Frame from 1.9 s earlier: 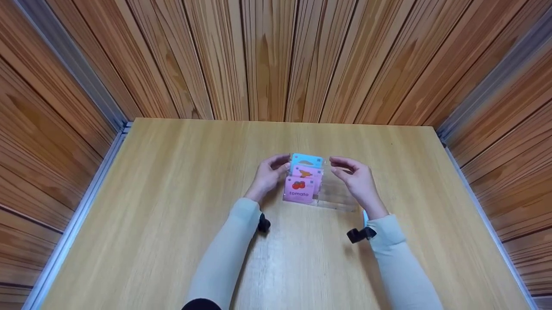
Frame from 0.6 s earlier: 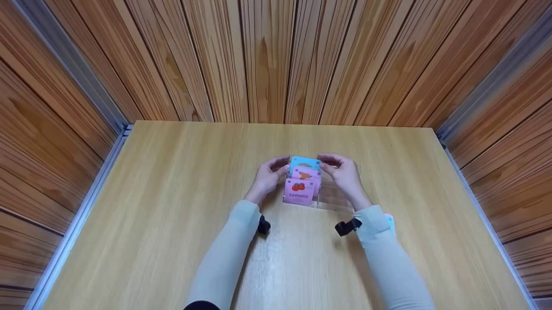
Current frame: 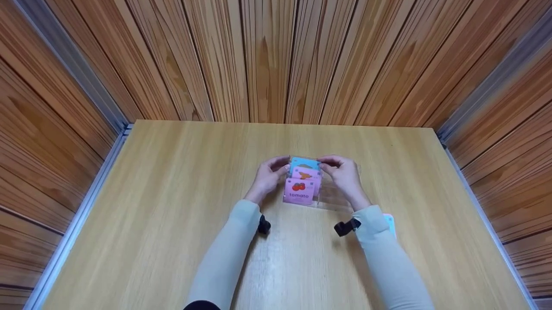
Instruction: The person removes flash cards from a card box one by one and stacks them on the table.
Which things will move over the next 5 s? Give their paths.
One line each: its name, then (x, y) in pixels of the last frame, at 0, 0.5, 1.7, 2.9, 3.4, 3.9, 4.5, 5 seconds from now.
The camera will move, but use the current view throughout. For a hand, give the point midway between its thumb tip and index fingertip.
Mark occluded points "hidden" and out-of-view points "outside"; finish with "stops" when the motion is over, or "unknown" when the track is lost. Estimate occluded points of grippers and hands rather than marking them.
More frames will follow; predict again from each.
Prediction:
blue soil flash card: (304, 164) (305, 164) (313, 158) (327, 163) (339, 169) (352, 176) (366, 187) (374, 204)
right hand: (324, 162) (324, 163) (335, 150) (349, 153) (361, 159) (375, 167) (389, 178) (397, 193)

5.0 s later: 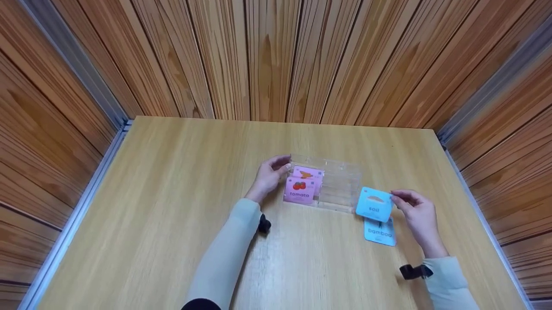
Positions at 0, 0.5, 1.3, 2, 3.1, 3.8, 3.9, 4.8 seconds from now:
blue soil flash card: (374, 204) (381, 219) (385, 227) stops
right hand: (398, 194) (400, 207) (399, 213) (400, 214) (395, 208) (386, 203) (384, 202) (360, 188)

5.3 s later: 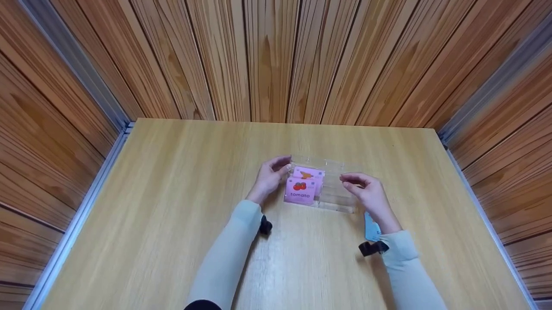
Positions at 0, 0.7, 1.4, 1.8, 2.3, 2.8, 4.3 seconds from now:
right hand: (347, 180) (333, 175) (327, 176) (325, 177) (325, 177) (326, 177) (341, 168)

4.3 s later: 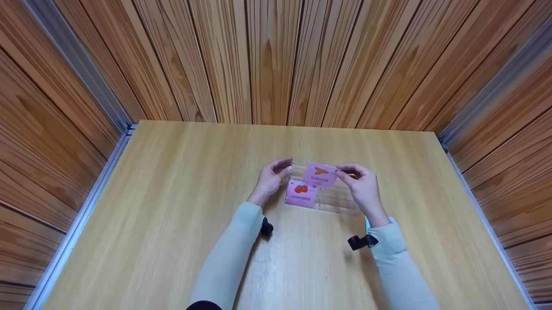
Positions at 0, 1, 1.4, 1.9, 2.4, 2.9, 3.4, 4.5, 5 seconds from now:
pink carrot flash card: (320, 176) (341, 188) (355, 197) (366, 203) (376, 211) (384, 222) (387, 231) (380, 234) (380, 234)
right hand: (341, 171) (363, 182) (378, 191) (389, 198) (398, 205) (405, 214) (404, 219) (403, 216) (400, 216)

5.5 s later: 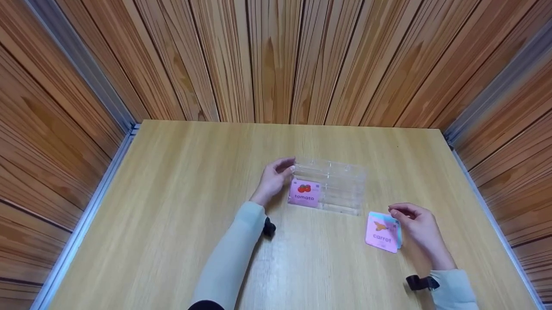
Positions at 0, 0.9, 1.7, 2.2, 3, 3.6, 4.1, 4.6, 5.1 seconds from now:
pink tomato flash card: (304, 193) (304, 193) (304, 193) (303, 196) (311, 191) (324, 192) (335, 200) (349, 213) (365, 228)
right hand: (394, 210) (354, 196) (325, 190) (322, 192) (331, 186) (345, 186) (356, 193) (369, 205) (384, 218)

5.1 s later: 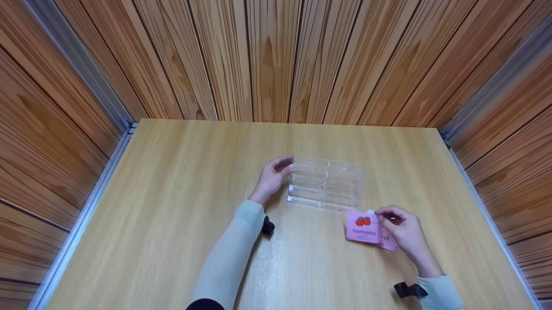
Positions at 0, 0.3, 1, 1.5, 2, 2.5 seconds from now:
pink tomato flash card: (363, 226) (375, 233) (383, 228) stops
right hand: (382, 217) (392, 222) (403, 218) (401, 219) (400, 219) (391, 223)

